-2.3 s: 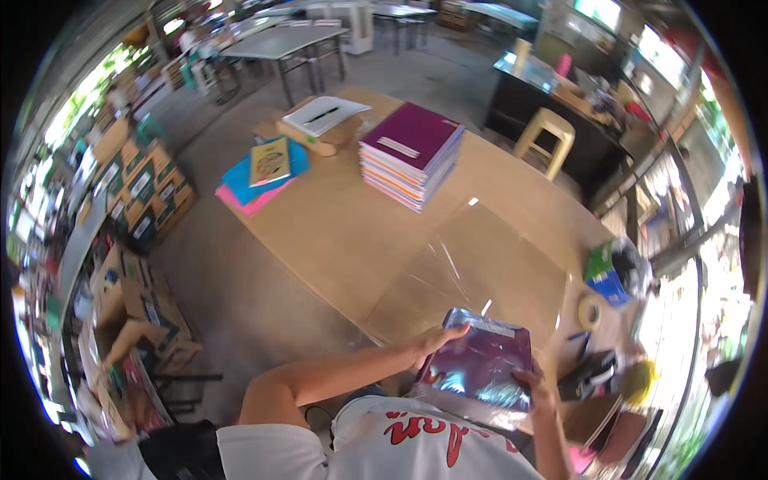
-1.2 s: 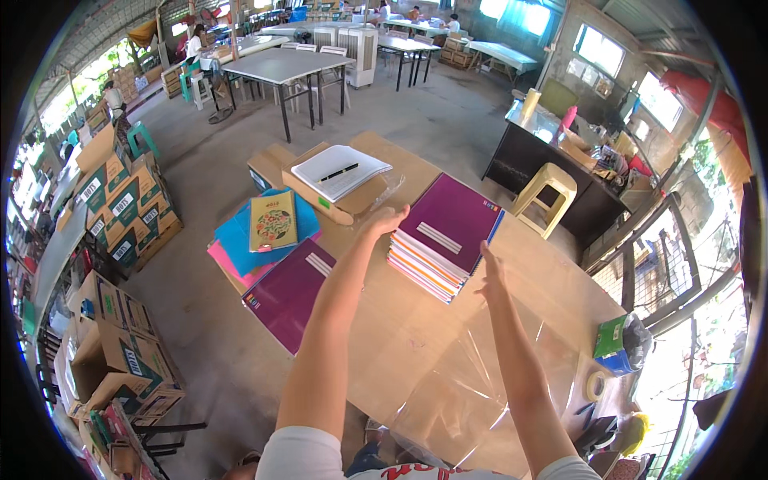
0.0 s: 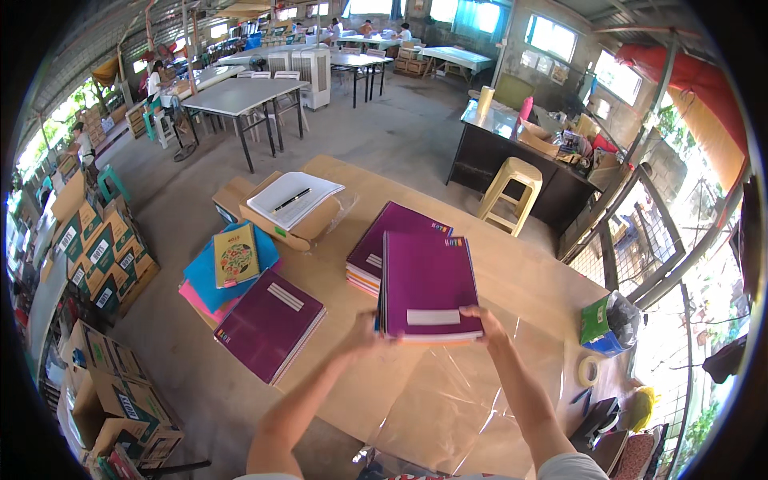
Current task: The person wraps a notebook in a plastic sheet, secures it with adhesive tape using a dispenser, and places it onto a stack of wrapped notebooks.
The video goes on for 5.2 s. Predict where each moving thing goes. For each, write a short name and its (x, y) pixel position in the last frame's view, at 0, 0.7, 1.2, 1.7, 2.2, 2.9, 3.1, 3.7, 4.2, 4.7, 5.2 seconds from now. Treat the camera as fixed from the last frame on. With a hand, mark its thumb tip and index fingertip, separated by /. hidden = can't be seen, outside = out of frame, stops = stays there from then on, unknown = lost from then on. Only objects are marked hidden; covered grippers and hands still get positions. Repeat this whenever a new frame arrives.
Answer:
bundle of spiral notebooks with blue and purple covers: (428, 288) (536, 424) (538, 423) (524, 416) (511, 408) (493, 402) stops
clear plastic sheet: (468, 390) (468, 390) (468, 390) (468, 390) (468, 390) (468, 390) (468, 390) (490, 401) (496, 411) (484, 408) (486, 413)
left hand: (401, 330)/(391, 318) (512, 437)/(507, 388) (511, 439)/(510, 382) (494, 439)/(497, 397) (481, 431)/(468, 427) (468, 422)/(461, 425) (467, 435)/(460, 432) (462, 447)/(454, 449) (474, 454)/(466, 452) (413, 475)/(430, 475) outside
right hand: (466, 308)/(457, 310) (553, 446)/(569, 406) (553, 447)/(568, 407) (538, 435)/(551, 411) (520, 359)/(525, 365) (487, 360)/(501, 366) (489, 363)/(510, 359) outside/(483, 457) (479, 479)/(482, 479) outside (564, 418)/(562, 419)

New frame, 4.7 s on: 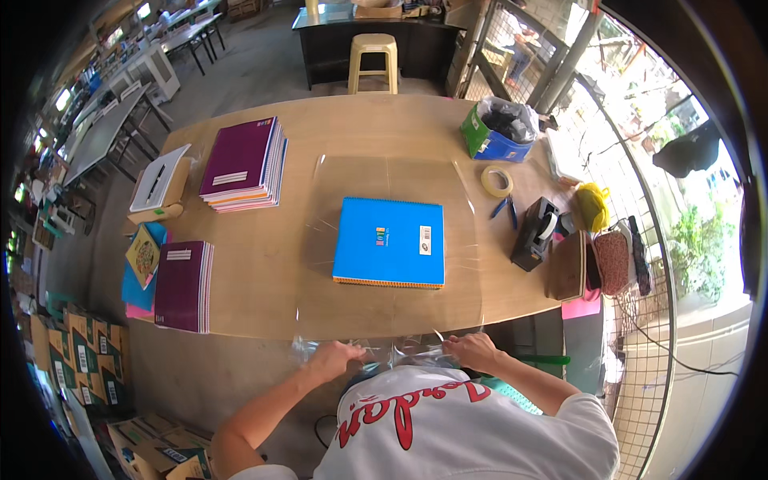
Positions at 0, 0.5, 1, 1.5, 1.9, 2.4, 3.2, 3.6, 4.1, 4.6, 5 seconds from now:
clear plastic sheet: (390, 258) (394, 263) (389, 261) (390, 266) (392, 258) (386, 254) (391, 252) (393, 247) (374, 246) (376, 245) (399, 236)
left hand: (346, 352)/(363, 346) (348, 374)/(368, 357) (383, 362)/(393, 344) (384, 371)/(392, 350) (405, 258)/(399, 231) (405, 256)/(396, 230) (397, 212)/(389, 222) (385, 214)/(392, 220) (383, 212)/(382, 219) (392, 211)/(397, 221) (408, 207)/(410, 213)
right hand: (455, 352)/(450, 348) (476, 235)/(477, 237) (469, 232)/(473, 233) (469, 232)/(473, 234) (469, 228)/(474, 228) (411, 171)/(410, 171) (436, 221)/(430, 214) (473, 247)/(477, 240) (422, 219)/(412, 200) (411, 225)/(398, 192) (470, 229)/(462, 193)

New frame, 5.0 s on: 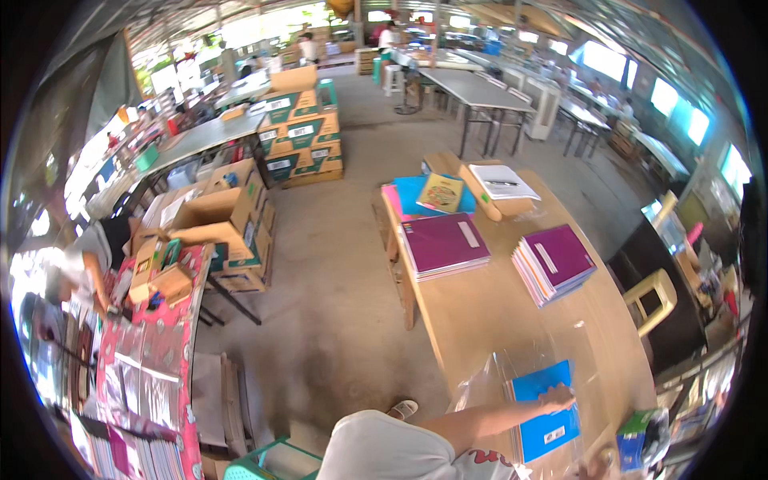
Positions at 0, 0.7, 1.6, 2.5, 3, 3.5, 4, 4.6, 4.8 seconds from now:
bundle of spiral notebooks with blue and purple covers: (542, 412) (542, 412) (542, 412) (542, 412) (542, 412) (542, 412) (542, 412) (539, 411) (576, 402)
clear plastic sheet: (534, 408) (521, 403) (515, 410) (514, 407) (514, 410) (517, 409) (514, 412) (526, 412) (561, 405)
strip of clear tape: hidden hidden hidden outside outside (531, 416) hidden hidden hidden
left hand: (569, 402)/(564, 407) (543, 414)/(550, 402) (532, 421)/(545, 392) (492, 419)/(535, 402) (493, 420)/(535, 402) (504, 427)/(542, 403) (407, 390)/(430, 390) (504, 403)/(499, 392) (537, 410)/(538, 373)
right hand: (569, 455)/(595, 432) (557, 404)/(562, 394) (536, 410)/(538, 406) outside outside (523, 418)/(565, 417) outside (549, 374)/(563, 377) (573, 412)/(596, 404)

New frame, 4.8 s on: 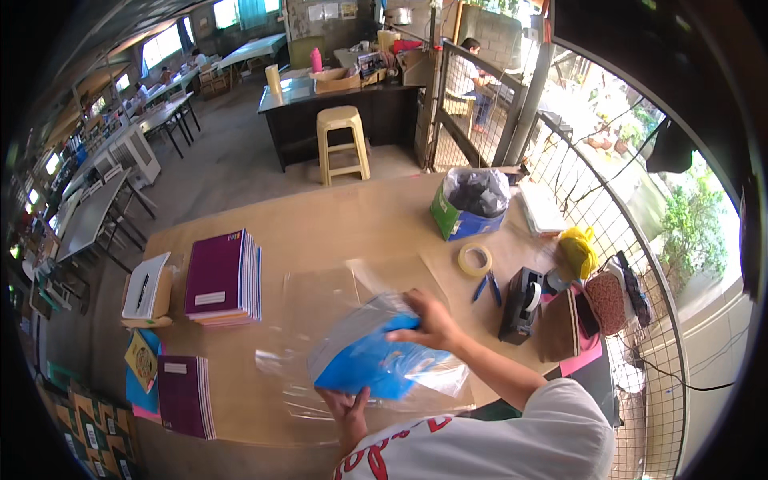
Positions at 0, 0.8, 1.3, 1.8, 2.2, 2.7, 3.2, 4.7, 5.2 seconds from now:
bundle of spiral notebooks with blue and purple covers: (372, 352) (402, 392) (402, 392) (411, 363) (420, 361) (410, 365) (416, 352) (412, 365) (413, 356)
clear plastic sheet: (374, 352) (403, 402) (403, 402) (415, 371) (421, 371) (410, 370) (420, 358) (414, 370) (413, 362)
left hand: (368, 386)/(324, 369) (368, 401)/(309, 366) (395, 393)/(350, 361) (399, 394)/(383, 355) (386, 408)/(394, 354) (403, 390)/(420, 347) (404, 376)/(407, 346) (376, 388)/(349, 347) (406, 359)/(406, 353)
right hand: (389, 344)/(399, 299) (414, 376)/(401, 346) (439, 265)/(446, 257) (432, 319)/(441, 304) (473, 327)/(463, 318) (413, 339)/(415, 330) (560, 225)/(558, 213) (472, 375)/(456, 333) (431, 368)/(430, 357)

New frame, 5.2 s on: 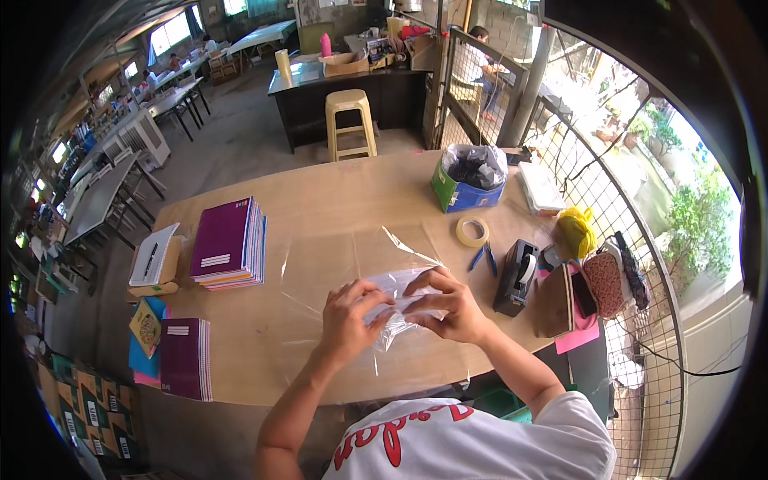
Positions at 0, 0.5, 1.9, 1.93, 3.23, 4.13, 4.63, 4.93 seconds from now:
left hand: (390, 308)/(390, 301) (359, 313)/(353, 304) (356, 296)/(347, 294) (355, 296)/(346, 294) (353, 299)/(360, 302) (362, 299)/(364, 289) (391, 309)/(391, 299) (391, 308)/(390, 297)
right hand: (412, 315)/(411, 302) (437, 308)/(428, 280) (425, 275)/(429, 267) (425, 275)/(428, 266) (431, 306)/(422, 260) (411, 316)/(399, 308) (446, 317)/(443, 315) (524, 289)/(522, 298)

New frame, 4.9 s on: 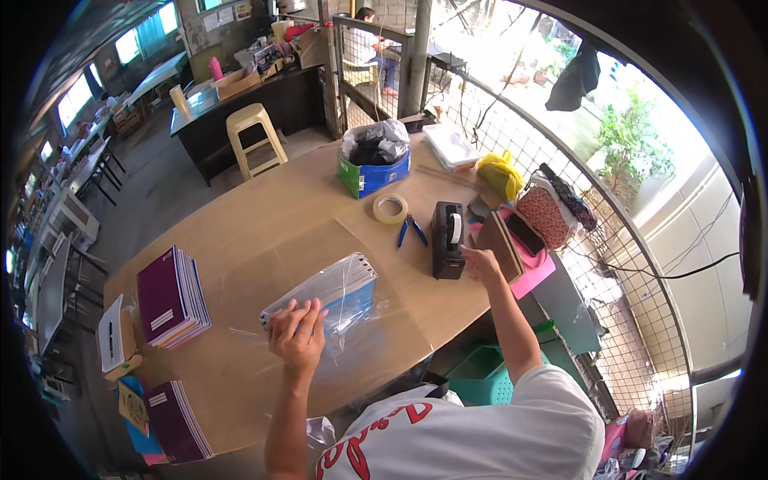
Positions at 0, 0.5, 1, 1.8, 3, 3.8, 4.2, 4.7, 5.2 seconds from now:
bundle of spiral notebooks with blue and purple covers: (324, 298) (320, 300) (319, 299) (334, 294) (316, 316) (318, 314) (316, 310) stops
clear plastic sheet: (329, 302) (324, 305) (321, 305) (349, 282) (316, 316) (320, 318) (319, 317) (323, 315) (316, 313)
strip of clear tape: (458, 246) (419, 281) (341, 317) hidden hidden hidden hidden hidden hidden
left hand: (322, 312)/(316, 302) (323, 309)/(318, 300) (318, 315)/(318, 300) (299, 355)/(222, 298) (318, 350)/(251, 320) (339, 362)/(309, 328) (316, 382)/(309, 329) (310, 386)/(325, 327) (292, 389)/(312, 316)
right hand: (460, 248)/(462, 258) (423, 283)/(416, 289) (340, 313)/(344, 324) (385, 311)/(367, 284) (368, 328)/(375, 254) (356, 299)/(344, 279) (386, 260)/(359, 266) (398, 353)/(374, 362) (346, 278)/(343, 271)

